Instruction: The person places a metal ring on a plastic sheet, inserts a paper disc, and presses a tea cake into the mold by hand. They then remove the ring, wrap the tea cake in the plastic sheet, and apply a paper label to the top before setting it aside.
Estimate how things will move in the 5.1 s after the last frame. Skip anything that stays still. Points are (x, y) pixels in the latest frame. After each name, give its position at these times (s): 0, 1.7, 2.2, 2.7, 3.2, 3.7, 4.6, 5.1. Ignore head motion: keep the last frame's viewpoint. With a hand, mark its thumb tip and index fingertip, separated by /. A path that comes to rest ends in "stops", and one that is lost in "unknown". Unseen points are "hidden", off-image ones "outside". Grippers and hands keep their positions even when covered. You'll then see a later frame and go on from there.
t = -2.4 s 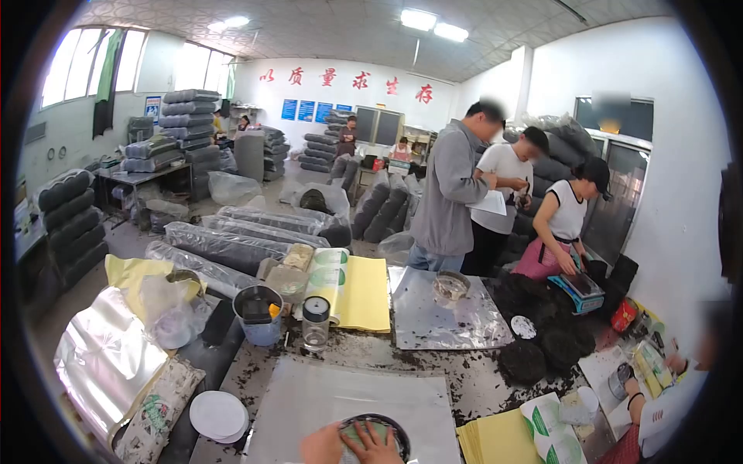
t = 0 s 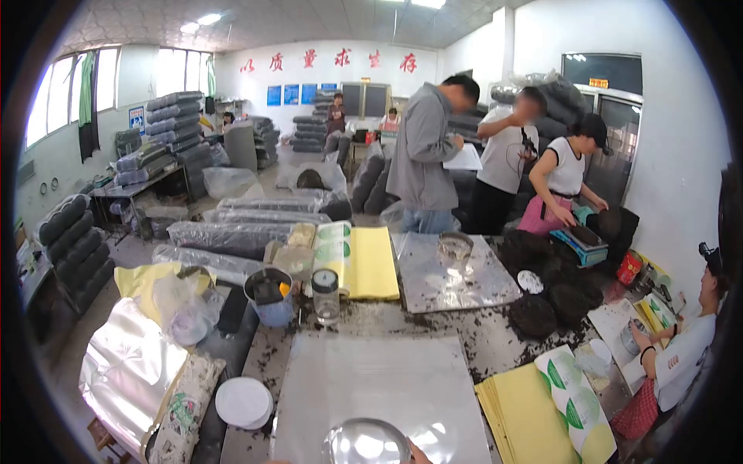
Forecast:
clear plastic sheet: (377, 400) (388, 415) stops
dark round tea cake: (532, 316) (532, 316) (518, 316) (503, 317) (486, 317) (494, 316) (522, 303) (522, 303)

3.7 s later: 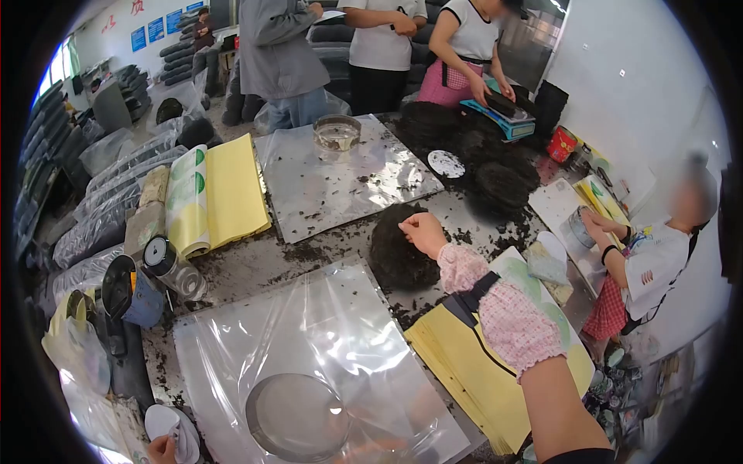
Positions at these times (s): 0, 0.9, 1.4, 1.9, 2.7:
dark round tea cake: (404, 244) (451, 231) stops
right hand: (398, 224)/(399, 229) (417, 273)/(435, 256) unknown

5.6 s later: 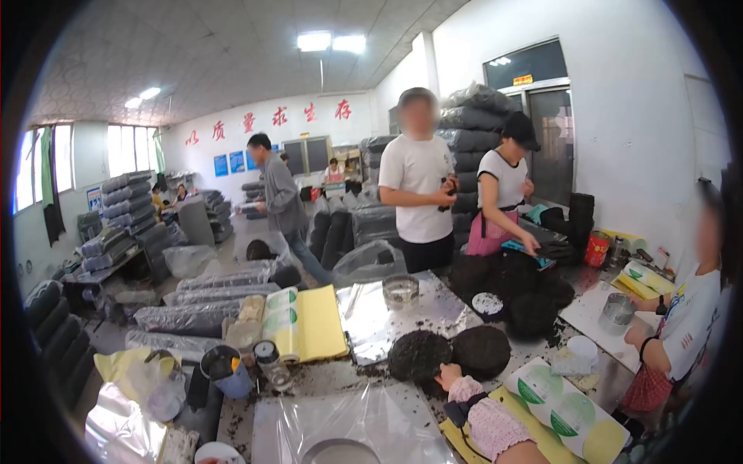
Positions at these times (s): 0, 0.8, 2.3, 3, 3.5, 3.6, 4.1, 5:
clear plastic sheet: (346, 432) (346, 432) (346, 432) (346, 432) (346, 432) (346, 432) outside (343, 455)
dark round tea cake: (419, 354) (379, 396) outside outside hidden hidden hidden hidden
dark round tea cake: (418, 360) (418, 360) (418, 360) (359, 366) (344, 463) (340, 463) stops
white paper disc: (216, 454) (338, 459) hidden hidden hidden hidden hidden hidden
left hand: (222, 462)/(222, 463) outside outside/(352, 454) (310, 447)/(313, 435) (322, 458)/(317, 440) outside/(336, 443) (318, 459)/(321, 446) outside
right hand: (428, 373)/(432, 374) (414, 405)/(409, 404) (373, 398)/(385, 380) (394, 405)/(381, 391) outside/(318, 452) outside/(320, 451) outside/(334, 453) outside/(354, 438)

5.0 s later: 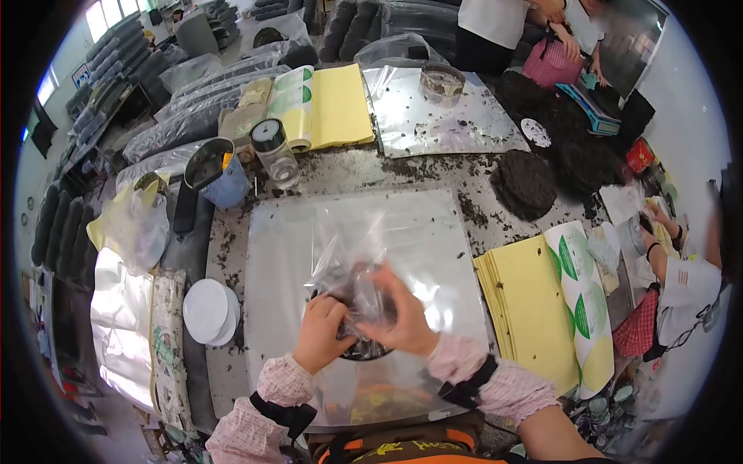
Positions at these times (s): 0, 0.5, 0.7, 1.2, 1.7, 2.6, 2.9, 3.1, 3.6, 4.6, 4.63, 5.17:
metal ring mold: (354, 328) (354, 328) (354, 328) (354, 328) (354, 328) (354, 328) (354, 328) (354, 328) (354, 328) (366, 311) (366, 311) (423, 309)
clear plastic sheet: (354, 284) (367, 302) (366, 312) (376, 304) (368, 308) (383, 309) (373, 310) (360, 306) (367, 309) (364, 312) (365, 312) (343, 318)
dark round tea cake: (354, 311) (364, 293) (369, 287) (375, 307) (374, 309) (390, 312) (381, 312) (370, 312) (367, 309) (359, 316) (359, 316) (319, 339)
round green paper label: (586, 311) (586, 311) (586, 311) (586, 311) (586, 311) (593, 310) (645, 307) (401, 316) (369, 309) (363, 310) (364, 310) (353, 307)
left hand: (352, 343)/(342, 320) (366, 325)/(354, 301) (366, 322)/(349, 298) (387, 339)/(375, 292) (389, 331)/(379, 291) (390, 337)/(379, 289) (395, 337)/(380, 288) (389, 335)/(386, 293) (369, 332)/(370, 295) (324, 316)/(315, 297) (322, 318)/(312, 300) (401, 337)/(397, 321)
right hand: (372, 329)/(385, 273) (376, 292)/(372, 254) (370, 326)/(363, 293) (378, 340)/(376, 325) (379, 294)/(379, 289) (590, 322)/(593, 318) (625, 319)/(627, 314) (426, 350)/(439, 304) (358, 336)/(360, 277) (347, 346)/(338, 294) (346, 348)/(337, 294) (345, 348)/(336, 316)

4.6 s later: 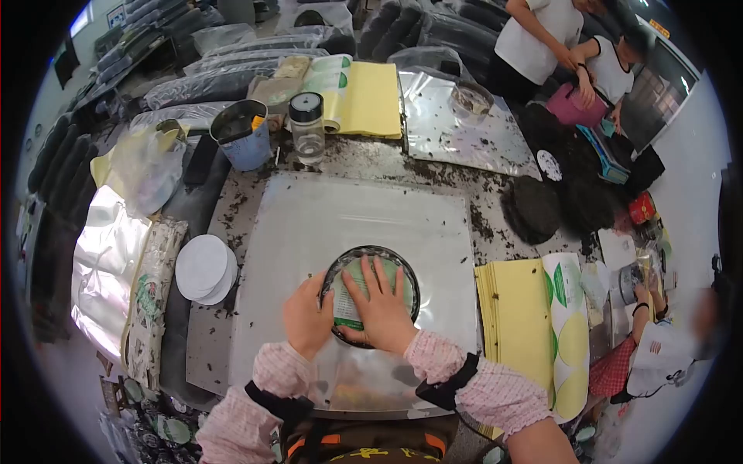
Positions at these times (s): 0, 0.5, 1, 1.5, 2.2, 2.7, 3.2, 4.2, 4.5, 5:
metal ring mold: (369, 296) (425, 303) (358, 325) (347, 339) (356, 309) (363, 284) stops
clear plastic sheet: (369, 296) (343, 300) hidden hidden hidden hidden hidden hidden hidden hidden
clear plastic sheet: hidden hidden hidden (348, 294) (362, 285) (372, 278) (359, 288) stops
dark round tea cake: (369, 296) (345, 301) hidden hidden hidden hidden hidden hidden hidden hidden
dark round tea cake: (534, 208) (534, 208) (534, 208) (534, 208) (534, 208) (534, 208) (517, 205) (360, 280) stops
left hand: (327, 293)/(321, 273) (408, 321)/(407, 305) (294, 330)/(292, 322) (267, 380)/(266, 369) unknown
right hand: (344, 328)/(348, 272) (345, 327)/(342, 293) (378, 357)/(372, 324) (369, 384)/(381, 369) unknown

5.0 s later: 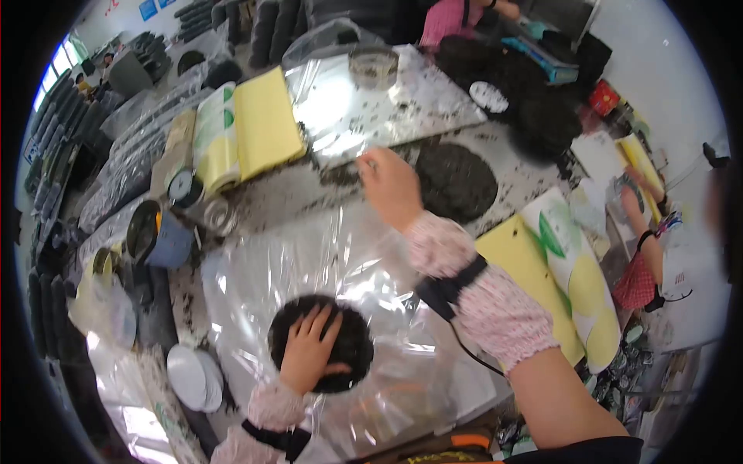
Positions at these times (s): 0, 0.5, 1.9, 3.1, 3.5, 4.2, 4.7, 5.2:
clear plastic sheet: (337, 331) (337, 331) (331, 336) (324, 300) (337, 329) (340, 336) (329, 340) (334, 333)
dark round tea cake: (454, 181) (434, 147) (320, 350) (322, 343) (327, 352) (332, 348) stops
round green paper label: (556, 233) (556, 233) (556, 233) (556, 233) (556, 233) (556, 233) (559, 229) (637, 184)
left hand: (350, 368)/(340, 315) (285, 317)/(276, 287) (306, 377)/(307, 346) (336, 376)/(314, 358) (326, 352)/(299, 335) (363, 365)/(334, 326) stops
right hand: (364, 175)/(366, 163) (443, 194)/(440, 155) (336, 378)/(323, 353) (343, 376)/(359, 300) (347, 350)/(339, 323) (357, 348)/(346, 336) (549, 255)/(552, 241) (615, 205)/(608, 201)

